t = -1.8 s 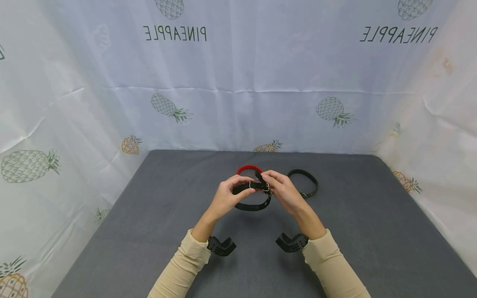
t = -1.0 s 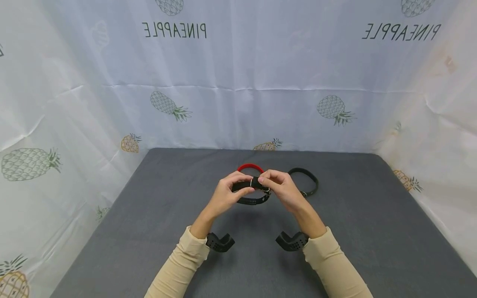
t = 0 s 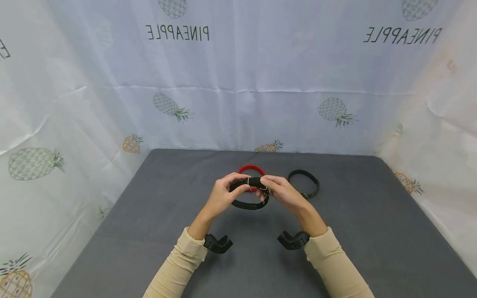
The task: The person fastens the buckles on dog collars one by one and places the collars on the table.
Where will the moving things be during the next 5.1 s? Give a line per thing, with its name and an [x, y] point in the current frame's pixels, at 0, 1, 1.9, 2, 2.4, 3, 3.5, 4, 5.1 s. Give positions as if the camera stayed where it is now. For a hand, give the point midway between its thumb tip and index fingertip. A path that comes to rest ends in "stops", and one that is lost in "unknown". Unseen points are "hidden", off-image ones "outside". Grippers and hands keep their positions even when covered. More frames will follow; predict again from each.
black dog collar: [249, 194] [247, 192] [247, 191] [247, 191] [247, 187] [242, 173] [229, 167] [215, 166] [215, 170]
left hand: [251, 185] [242, 181] [239, 182] [238, 181] [228, 178] [214, 183] [208, 189] [202, 189] [199, 187]
right hand: [257, 185] [260, 188] [264, 188] [263, 188] [263, 184] [254, 174] [236, 169] [220, 172] [213, 178]

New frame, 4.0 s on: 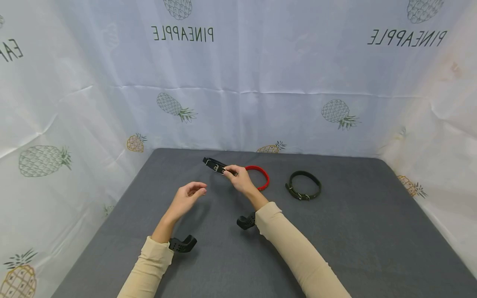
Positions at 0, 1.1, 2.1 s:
right hand: [222, 172] [215, 178] [209, 186]

